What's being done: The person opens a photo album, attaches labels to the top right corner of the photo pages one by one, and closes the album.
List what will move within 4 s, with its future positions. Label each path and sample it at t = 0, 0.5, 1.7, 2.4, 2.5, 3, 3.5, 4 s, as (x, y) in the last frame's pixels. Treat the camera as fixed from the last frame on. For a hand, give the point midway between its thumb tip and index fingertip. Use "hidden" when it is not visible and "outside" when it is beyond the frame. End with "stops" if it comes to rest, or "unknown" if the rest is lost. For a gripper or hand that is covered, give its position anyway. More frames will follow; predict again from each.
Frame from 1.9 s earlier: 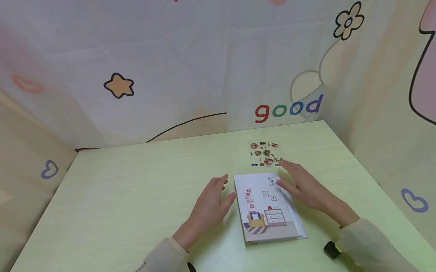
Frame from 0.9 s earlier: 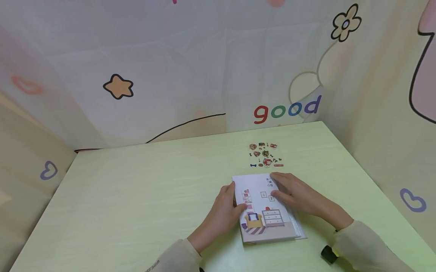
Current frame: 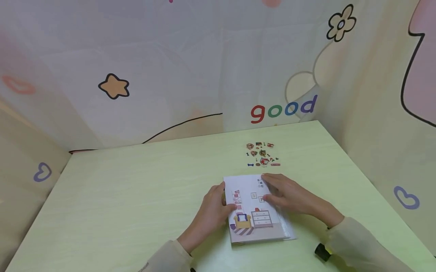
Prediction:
white photo album: (256, 209) (243, 211) (219, 214) (211, 215) stops
left hand: (232, 189) (220, 193) (198, 196) (190, 196) (190, 196) (200, 204) (224, 225) (222, 223)
right hand: (262, 183) (252, 189) unknown

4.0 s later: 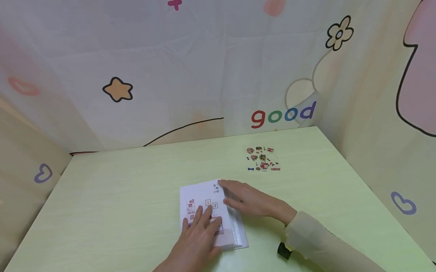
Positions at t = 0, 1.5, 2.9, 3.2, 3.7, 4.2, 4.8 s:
white photo album: (210, 216) (207, 219) (194, 220) (191, 221) stops
left hand: (222, 226) (191, 211) (148, 224) (145, 228) (146, 231) (158, 234) (162, 237)

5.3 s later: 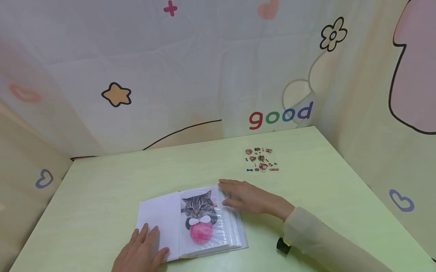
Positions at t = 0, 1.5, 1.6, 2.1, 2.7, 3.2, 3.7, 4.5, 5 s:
clear sticker sheet: (261, 159) (261, 159) (261, 159) (261, 160) (261, 160) (262, 168) (263, 179) (268, 196) (270, 201)
small round cartoon sticker: (249, 152) (249, 152) (249, 152) (249, 152) (249, 152) (249, 161) (249, 171) (253, 187) (254, 191)
left hand: (169, 235) (212, 192) (215, 190) (224, 183) (234, 184) (241, 185) (247, 189) (250, 192) (252, 196)
right hand: (223, 190) (264, 158) (264, 157) (263, 157) (262, 164) (264, 172) (266, 183) (273, 199) (275, 204)

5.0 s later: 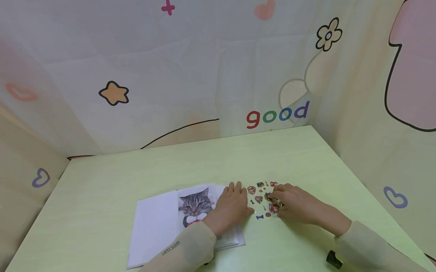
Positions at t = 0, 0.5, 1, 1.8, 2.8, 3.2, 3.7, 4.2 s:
left hand: (249, 194) (249, 195) (250, 196) (250, 200) stops
right hand: (272, 202) (260, 190) (249, 189) (251, 190) (251, 188) (253, 188) (256, 188) (261, 184)

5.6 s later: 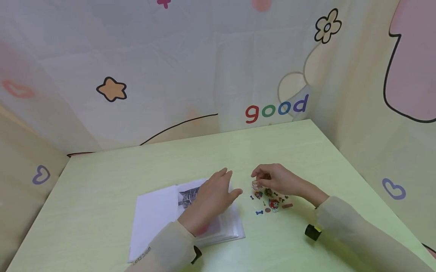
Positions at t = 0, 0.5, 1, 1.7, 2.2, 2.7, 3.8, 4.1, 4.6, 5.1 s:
small round cartoon sticker: (255, 185) (247, 183) (231, 184) (213, 181) (210, 184) (209, 185) (208, 186) (208, 186) (207, 186) hidden
left hand: (237, 178) (212, 188) (205, 198) (212, 205) stops
right hand: (254, 178) (247, 181) (232, 179) (215, 177) (211, 179) (210, 179) (210, 181) (210, 181) (210, 179) (210, 193)

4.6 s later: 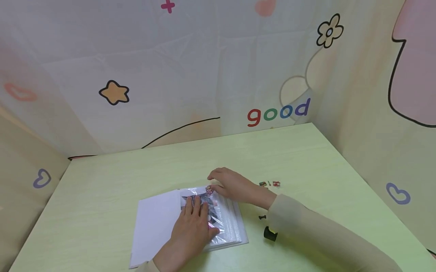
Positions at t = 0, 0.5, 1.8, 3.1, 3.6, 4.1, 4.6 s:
right hand: (213, 182) (212, 197) (215, 190) (211, 200) (211, 196) (214, 189) (212, 200)

